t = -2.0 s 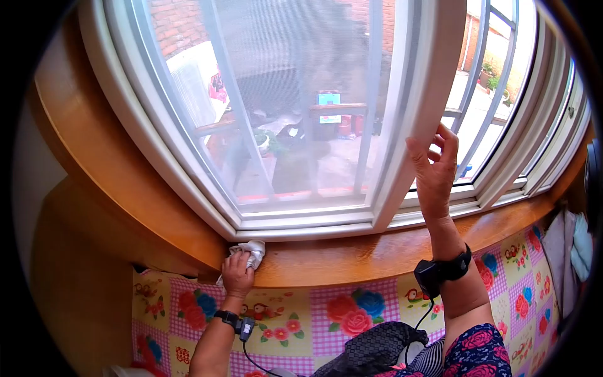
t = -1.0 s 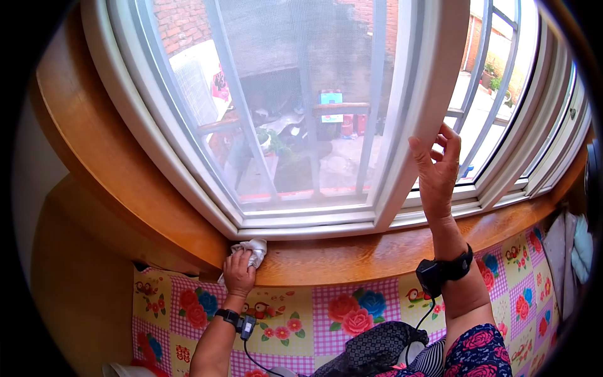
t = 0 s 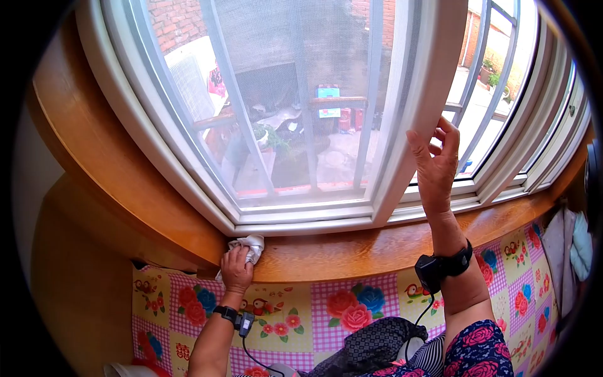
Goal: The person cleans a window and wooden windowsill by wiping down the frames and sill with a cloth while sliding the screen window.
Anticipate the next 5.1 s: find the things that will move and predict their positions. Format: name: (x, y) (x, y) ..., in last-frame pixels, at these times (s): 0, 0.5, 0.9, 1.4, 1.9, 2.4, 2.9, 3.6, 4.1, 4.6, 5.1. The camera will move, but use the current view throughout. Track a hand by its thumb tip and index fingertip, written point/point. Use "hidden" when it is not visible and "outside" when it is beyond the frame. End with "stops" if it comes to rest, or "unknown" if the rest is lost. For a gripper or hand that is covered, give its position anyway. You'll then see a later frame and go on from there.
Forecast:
right hand: (410, 133)/(427, 116) (410, 133)/(429, 116) (410, 133)/(427, 116) (407, 132)/(430, 116) (406, 133)/(431, 115) (406, 133)/(431, 114) (407, 132)/(431, 115) (407, 134)/(440, 106) (407, 132)/(437, 104) (419, 128)/(449, 105) outside

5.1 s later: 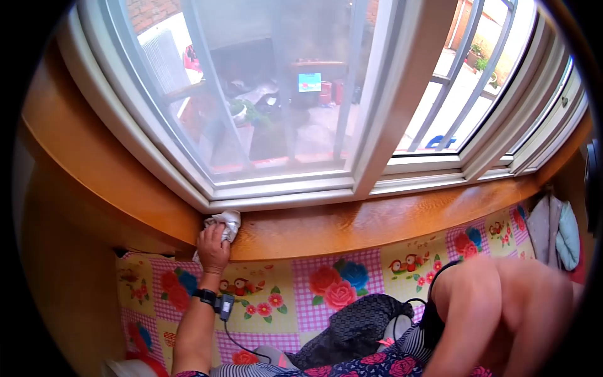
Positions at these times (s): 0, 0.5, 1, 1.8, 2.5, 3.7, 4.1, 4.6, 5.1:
white cleaning cloth: (225, 224) (226, 224) (225, 223) (224, 224) (225, 224) (224, 226) (203, 251) (185, 254) (180, 241)
left hand: (223, 239)/(221, 224) (222, 240)/(220, 224) (222, 239)/(221, 223) (223, 239)/(220, 224) (222, 238)/(221, 224) (225, 241)/(221, 228) (198, 264)/(193, 253) (186, 260)/(181, 254) (169, 251)/(163, 239)

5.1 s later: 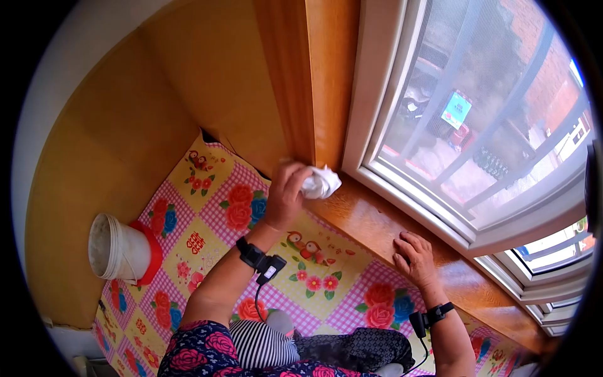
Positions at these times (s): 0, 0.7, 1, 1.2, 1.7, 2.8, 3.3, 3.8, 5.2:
white cleaning cloth: (319, 183) (317, 199) (346, 223) (360, 182) (387, 226) (380, 234) (498, 307) (466, 283) hidden
left hand: (296, 182)/(305, 168) (303, 202)/(309, 192) (327, 215)/(338, 206) (347, 193)/(353, 185) (382, 242)/(394, 229) (348, 208)/(355, 202) stops
right hand: (397, 256)/(399, 242) (398, 256)/(400, 241) (397, 256)/(399, 241) (398, 256)/(400, 241) (400, 257)/(407, 239) (382, 245)/(386, 230) (493, 312)/(498, 304) (458, 299)/(461, 289) unknown

